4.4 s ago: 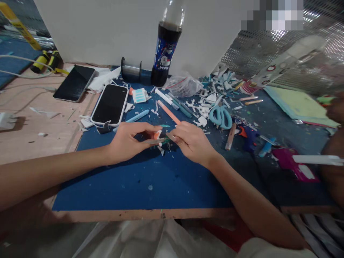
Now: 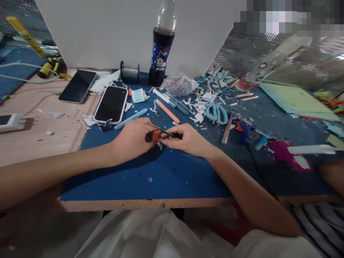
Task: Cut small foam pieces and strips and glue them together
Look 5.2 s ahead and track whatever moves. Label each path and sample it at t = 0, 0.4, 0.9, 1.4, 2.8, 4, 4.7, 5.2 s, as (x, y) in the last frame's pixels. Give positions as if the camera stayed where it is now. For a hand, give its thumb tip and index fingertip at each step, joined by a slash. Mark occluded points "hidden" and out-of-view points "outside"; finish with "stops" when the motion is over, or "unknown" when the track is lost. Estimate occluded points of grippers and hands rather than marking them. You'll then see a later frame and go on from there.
green utility knife: (170, 133) (169, 135) (164, 110) (162, 114) (162, 116) (165, 113) (160, 116) (160, 119)
small orange and white foam piece: (156, 136) (156, 136) (151, 116) (150, 118) (151, 119) stops
left hand: (156, 136)/(158, 138) (156, 134)/(160, 133) (152, 118)/(154, 112) (153, 120)/(154, 116) (153, 122)/(155, 117) (152, 122)/(153, 116) (153, 122)/(153, 119) (154, 123)/(155, 117)
right hand: (161, 142)/(164, 147) (161, 141)/(170, 147) (159, 119)/(163, 123) (156, 120)/(161, 127) (157, 122)/(169, 127) (159, 121)/(163, 127) (156, 122)/(172, 125) (158, 124)/(174, 123)

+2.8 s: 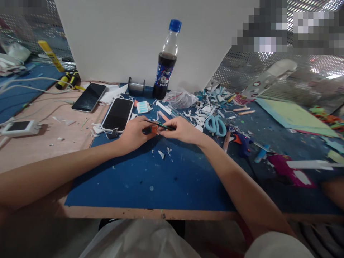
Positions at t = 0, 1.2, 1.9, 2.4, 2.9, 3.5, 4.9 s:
green utility knife: (164, 127) (167, 125) (163, 127) (162, 130) (163, 128) (164, 127) (178, 107)
right hand: (159, 132)/(170, 138) (161, 131)/(165, 137) (158, 133)/(173, 136) (160, 134)/(175, 134) (162, 135)/(164, 138) (161, 134)/(173, 137) (170, 112)/(179, 117)

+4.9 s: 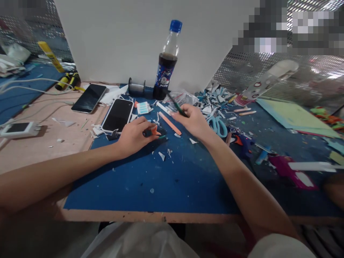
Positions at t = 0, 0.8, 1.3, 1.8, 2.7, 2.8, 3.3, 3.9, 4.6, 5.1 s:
green utility knife: (179, 108) (170, 119) (169, 118) (168, 125) (168, 136) stops
left hand: (157, 134)/(153, 129) (155, 128)/(159, 122) (156, 134)/(158, 116) (150, 128)/(158, 123) (152, 130)/(162, 124) stops
right hand: (170, 113)/(180, 119) (160, 128)/(165, 132) (156, 125)/(160, 128) unknown

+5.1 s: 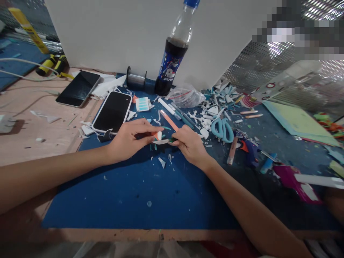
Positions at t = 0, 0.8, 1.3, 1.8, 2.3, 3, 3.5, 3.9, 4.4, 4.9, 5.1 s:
left hand: (154, 136)/(165, 129) (156, 137)/(165, 132) (159, 141)/(159, 136) (158, 139)/(158, 138) (159, 140)/(157, 142) (160, 142)/(159, 141) (157, 141)/(157, 140) stops
right hand: (173, 142)/(173, 142) (169, 143)/(169, 145) (171, 143)/(171, 144) (172, 141)/(173, 145) (169, 144)/(169, 145) (167, 144)/(166, 145) (171, 141)/(170, 143) (170, 142)/(169, 143) (168, 143)/(166, 144) (171, 138)/(168, 144) (172, 138)/(169, 144)

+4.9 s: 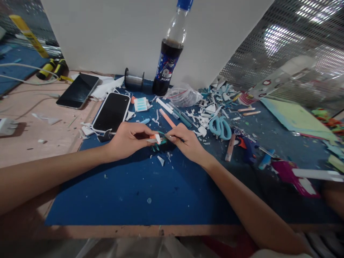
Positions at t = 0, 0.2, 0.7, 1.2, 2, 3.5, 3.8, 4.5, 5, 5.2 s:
green utility knife: (166, 139) (166, 140) (165, 140) (168, 131) (170, 134) (167, 140) (166, 141) (165, 145) (164, 147) (164, 148)
small orange and white foam piece: (155, 138) (156, 138) (155, 140) (157, 144) (155, 136) (155, 140) stops
left hand: (156, 141)/(156, 139) (155, 142)/(156, 138) (157, 142)/(155, 140) (159, 145)/(159, 144) (155, 137)/(158, 132) (156, 140)/(161, 133) (156, 142)/(161, 135) stops
right hand: (169, 136)/(166, 142) (170, 136)/(168, 142) (167, 136)/(166, 141) (169, 130)/(167, 137) (173, 131)/(174, 146) (168, 137)/(179, 149) (166, 139)/(177, 152) (165, 141)/(174, 154) (165, 143)/(173, 157) (164, 145)/(171, 158)

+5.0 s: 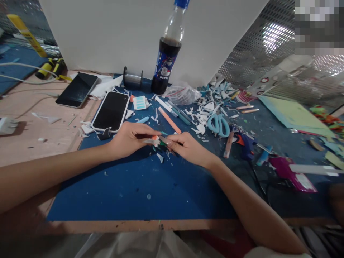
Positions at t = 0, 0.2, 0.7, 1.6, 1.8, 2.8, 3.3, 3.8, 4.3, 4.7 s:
green utility knife: (163, 144) (163, 145) (175, 132) (163, 137) (173, 128) (175, 129) (173, 131) (178, 123) (193, 118) (194, 119)
small orange and white foam piece: (155, 139) (155, 138) (153, 133) (152, 135) (153, 132) (156, 128) (156, 128) (158, 133) (159, 137) (164, 127)
left hand: (159, 142)/(162, 135) (157, 140)/(162, 134) (154, 134)/(156, 131) (152, 133)/(154, 133) (150, 131)/(156, 126) (155, 134)/(155, 107) (154, 133)/(156, 116) (155, 135)/(160, 128) (157, 139)/(162, 125) (164, 130)/(169, 120)
right hand: (164, 140)/(172, 154) (163, 142)/(171, 155) (166, 139)/(163, 135) (160, 141)/(161, 144) (165, 132)/(166, 136) (164, 129)/(159, 131) (164, 131)/(158, 132) (172, 133)/(180, 125) (189, 124)/(191, 123) (185, 124)/(193, 120)

